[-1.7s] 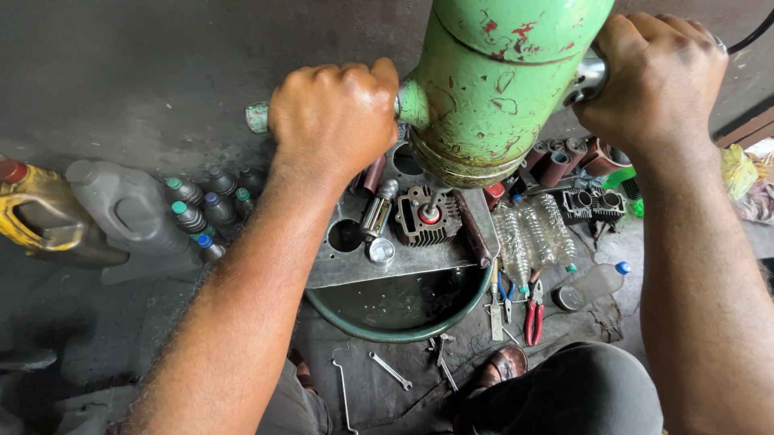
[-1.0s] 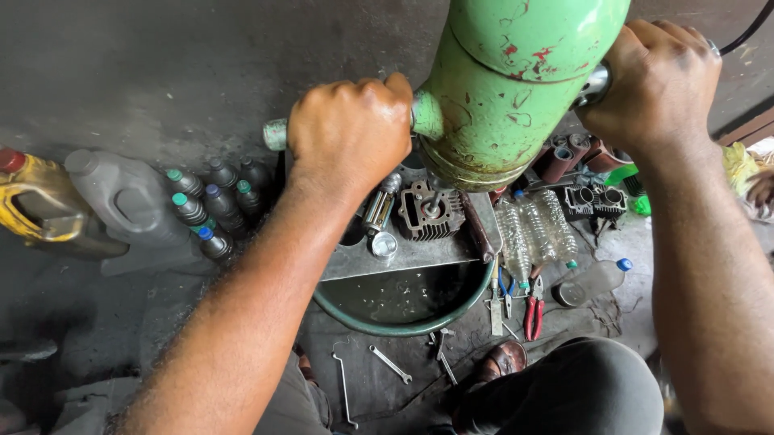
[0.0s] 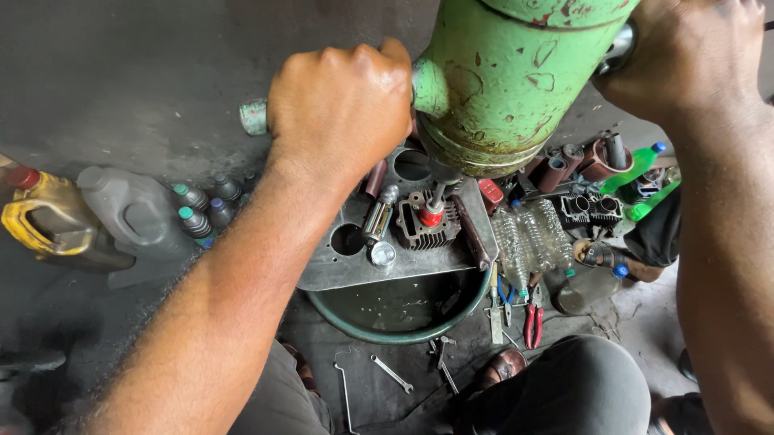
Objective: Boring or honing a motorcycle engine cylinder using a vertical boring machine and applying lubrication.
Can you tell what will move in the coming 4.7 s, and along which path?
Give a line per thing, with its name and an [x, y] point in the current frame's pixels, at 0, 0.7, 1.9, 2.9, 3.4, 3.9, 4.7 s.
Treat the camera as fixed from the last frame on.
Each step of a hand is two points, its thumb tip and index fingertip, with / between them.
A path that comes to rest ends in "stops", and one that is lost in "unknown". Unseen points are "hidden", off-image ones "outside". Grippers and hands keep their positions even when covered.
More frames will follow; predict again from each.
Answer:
green two-handled honing drill: [514, 60] [515, 46] [513, 65] [515, 97] [509, 110] [527, 102] [531, 85]
left hand: [390, 93]/[378, 83] [369, 53]/[373, 28] [393, 110]/[358, 86] [366, 124]/[364, 128] [366, 136]/[368, 137] [377, 130]/[374, 126] [393, 123]/[381, 123]
right hand: [612, 56]/[631, 24] [609, 45]/[623, 4] [606, 72]/[611, 42] [639, 103]/[636, 85] [634, 117]/[633, 98] [622, 94]/[640, 80] [602, 70]/[609, 50]

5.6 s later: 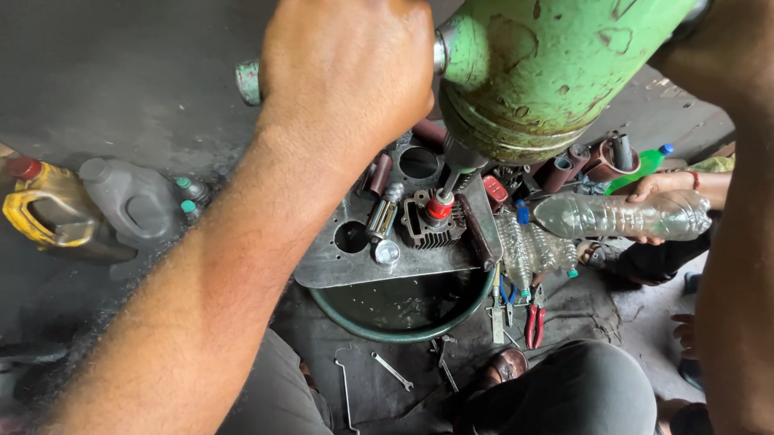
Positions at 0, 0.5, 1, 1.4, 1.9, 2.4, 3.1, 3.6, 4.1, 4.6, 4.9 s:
green two-handled honing drill: [550, 51] [539, 59] [531, 61] [532, 64] [513, 72] [516, 85] [531, 102] [527, 74] [538, 62] [547, 64] [550, 59]
left hand: [410, 75]/[394, 54] [388, 34]/[386, 24] unknown
right hand: [631, 42]/[641, 16] [658, 57]/[663, 61] [653, 76]/[666, 48] [630, 76]/[651, 32] [646, 97]/[658, 49] [651, 106]/[658, 64] [605, 72]/[619, 57] [616, 56]/[646, 33] [622, 56]/[635, 26] [632, 49]/[630, 27] [644, 57]/[656, 29]

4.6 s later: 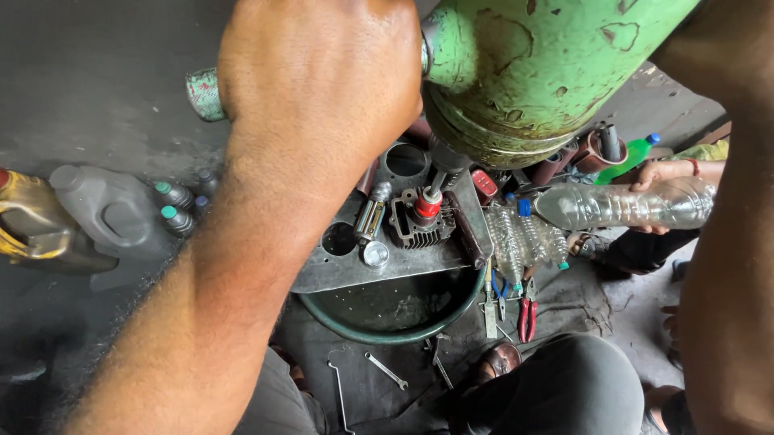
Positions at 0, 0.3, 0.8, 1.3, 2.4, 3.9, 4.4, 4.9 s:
green two-handled honing drill: [535, 51] [538, 46] [504, 46] [503, 54] [494, 83] [508, 54] [515, 54] [520, 50]
left hand: [385, 35]/[378, 22] [368, 4]/[373, 3] [343, 35]/[356, 2] [333, 50]/[346, 40] [333, 93]/[338, 100] [368, 79]/[357, 80] [392, 86]/[359, 58] [361, 14]/[368, 15]
right hand: [622, 34]/[620, 11] [634, 42]/[646, 13] [634, 68]/[646, 10] [626, 78]/[644, 18] [638, 95]/[639, 60] [598, 28]/[609, 4] unknown

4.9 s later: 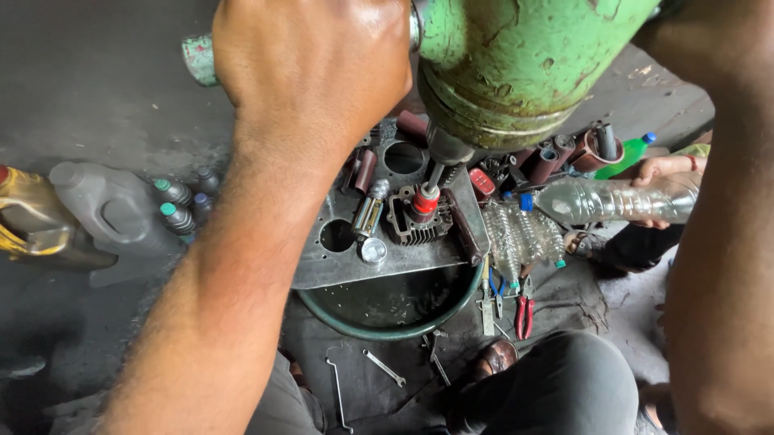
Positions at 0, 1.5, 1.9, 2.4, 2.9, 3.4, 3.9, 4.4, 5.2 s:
green two-handled honing drill: [522, 42] [499, 61] [490, 70] [496, 85] [498, 93] [506, 59] [520, 44] [535, 47] [517, 46]
left hand: [364, 7]/[371, 8] [337, 68]/[344, 82] [327, 84]/[336, 100] [340, 97]/[344, 112] [342, 104]/[348, 116] [353, 63]/[348, 51] [348, 50]/[347, 49] [374, 45]/[376, 31] [329, 20]/[345, 18]

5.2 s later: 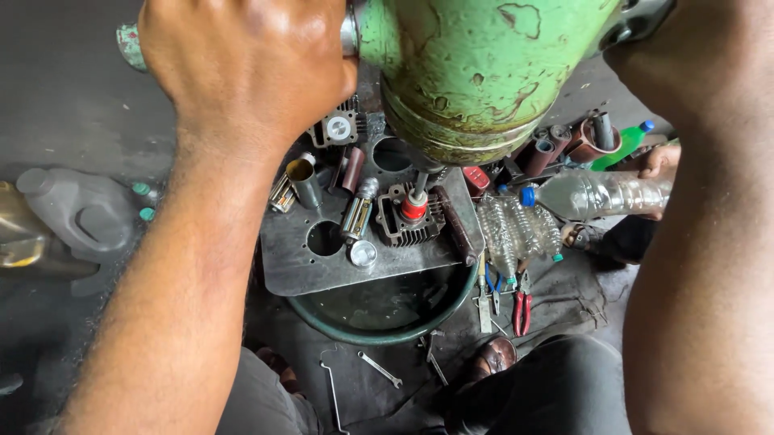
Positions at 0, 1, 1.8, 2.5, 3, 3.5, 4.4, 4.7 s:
green two-handled honing drill: [486, 46] [481, 1] [476, 18] [487, 45] [501, 29] outside outside outside
left hand: [290, 26]/[305, 24] [303, 36]/[310, 54] [304, 42]/[311, 50] [337, 79]/[342, 93] [346, 62]/[345, 76] [338, 32]/[334, 46] outside/[343, 13] outside/[329, 16]
right hand: [625, 48]/[641, 16] [613, 13]/outside [615, 41]/[622, 7] [600, 51]/[604, 16] [624, 34]/outside [639, 7]/outside outside outside

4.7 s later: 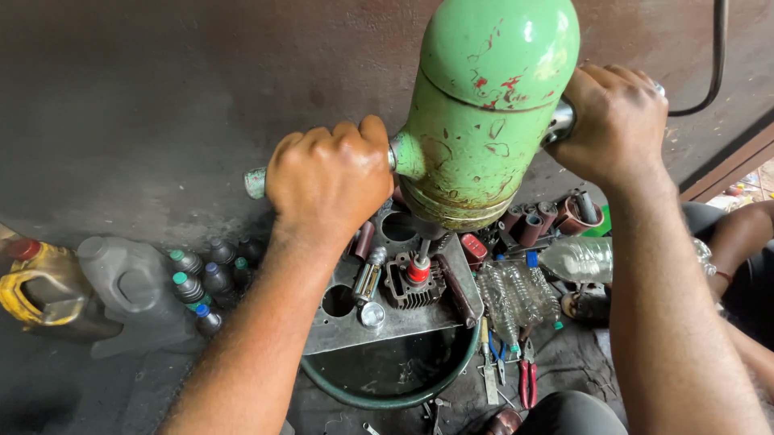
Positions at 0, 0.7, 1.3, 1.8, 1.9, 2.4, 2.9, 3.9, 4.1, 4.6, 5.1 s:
green two-handled honing drill: [481, 115] [475, 139] [481, 150] [485, 162] [486, 163] [488, 140] [483, 126] [492, 113] [492, 121] [496, 139] [489, 151]
left hand: [350, 148]/[356, 163] [359, 158]/[361, 169] [359, 168]/[364, 176] [372, 185]/[377, 194] [375, 189]/[381, 204] [374, 168]/[370, 171] [365, 155]/[360, 157] [361, 143]/[366, 154] [356, 151]/[363, 166] [366, 168]/[370, 189] [371, 177]/[372, 186]
right hand: [553, 111]/[569, 103] [578, 144]/[573, 127] [580, 162]/[581, 142] [575, 163]/[572, 143] [569, 156]/[568, 138] [585, 151]/[576, 123] [588, 137]/[570, 104] [555, 102]/[577, 101] [562, 114]/[576, 110] [559, 132]/[573, 122] [581, 150]/[583, 147]

